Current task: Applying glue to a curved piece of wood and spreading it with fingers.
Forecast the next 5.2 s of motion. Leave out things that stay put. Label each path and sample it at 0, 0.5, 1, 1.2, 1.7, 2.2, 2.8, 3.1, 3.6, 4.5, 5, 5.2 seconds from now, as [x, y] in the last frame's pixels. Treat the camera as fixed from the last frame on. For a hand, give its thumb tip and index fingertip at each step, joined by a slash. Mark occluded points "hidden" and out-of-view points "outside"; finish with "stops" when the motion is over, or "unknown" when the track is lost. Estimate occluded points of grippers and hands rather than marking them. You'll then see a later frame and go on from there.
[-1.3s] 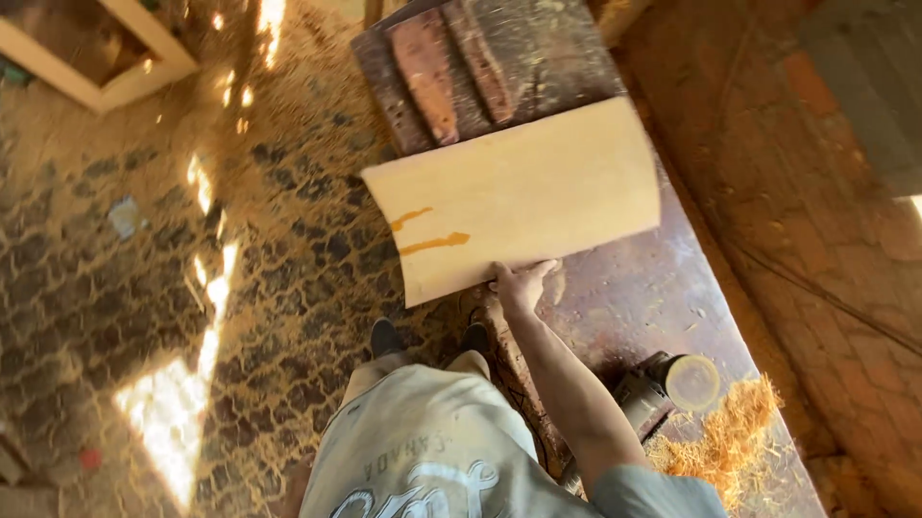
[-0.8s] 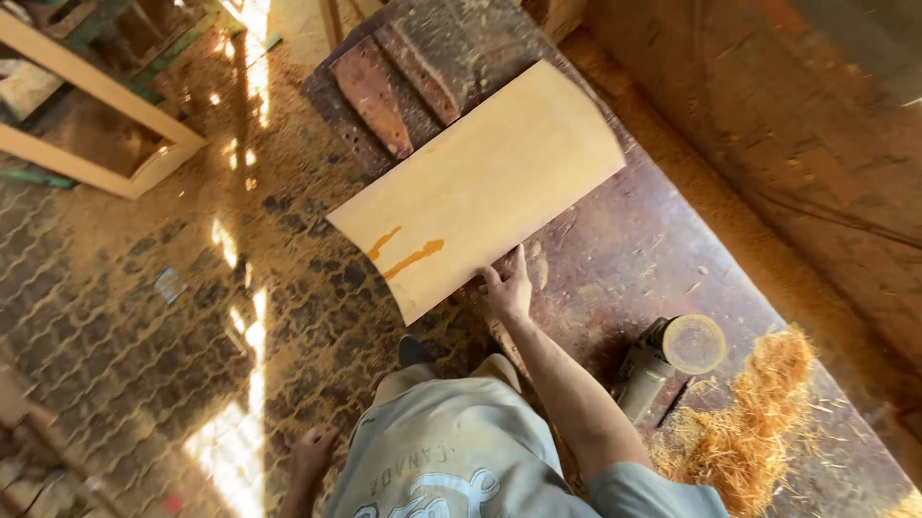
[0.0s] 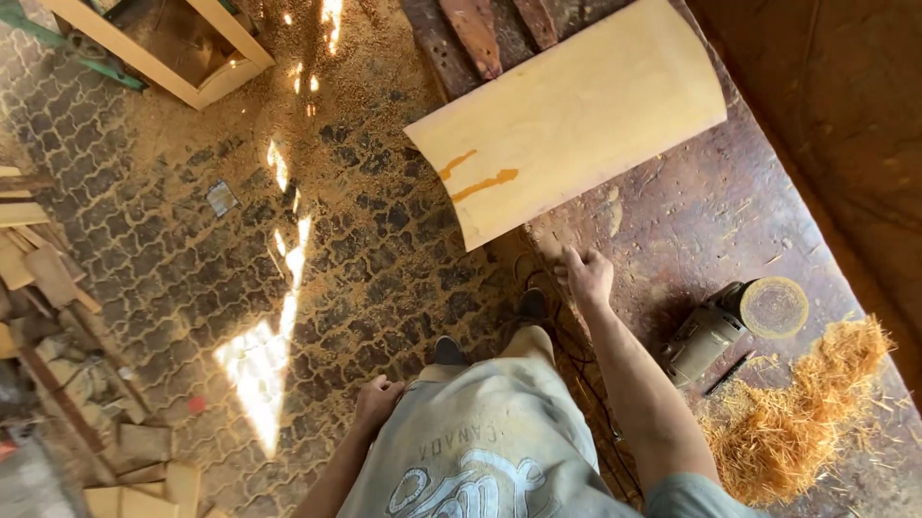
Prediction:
thin dark pencil: [728, 374] [728, 374] [728, 374] [728, 374] [904, 297] outside outside outside hidden hidden hidden hidden
pile of orange wood shavings: [795, 417] [795, 417] [795, 417] [795, 417] [795, 417] [795, 417] outside outside outside hidden hidden hidden
left hand: [400, 383]/[390, 390] [387, 387]/[384, 391] [426, 321]/[413, 309] [434, 326]/[419, 330] [429, 340]/[413, 338] [539, 362]/[523, 348] outside outside/[803, 502] outside/[877, 500] outside outside outside
right hand: [568, 249]/[565, 259] [533, 387]/[548, 373] [651, 389]/[656, 399] [686, 342]/[699, 347] [757, 320]/[758, 337] [689, 488]/[693, 479] outside outside outside unknown

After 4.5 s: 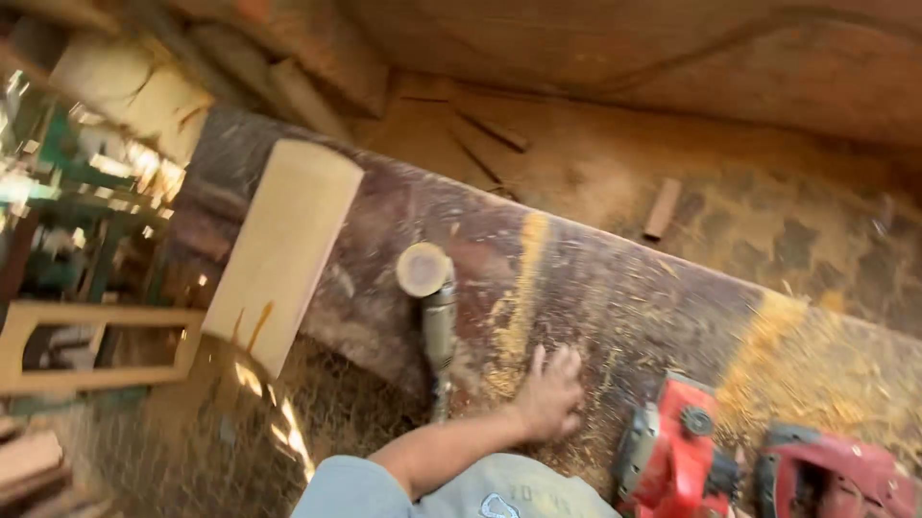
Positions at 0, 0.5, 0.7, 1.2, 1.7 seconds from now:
left hand: [573, 419]/[567, 399] [425, 499]/[424, 483] outside/[360, 505] [263, 471]/[264, 466] [185, 421]/[207, 417]

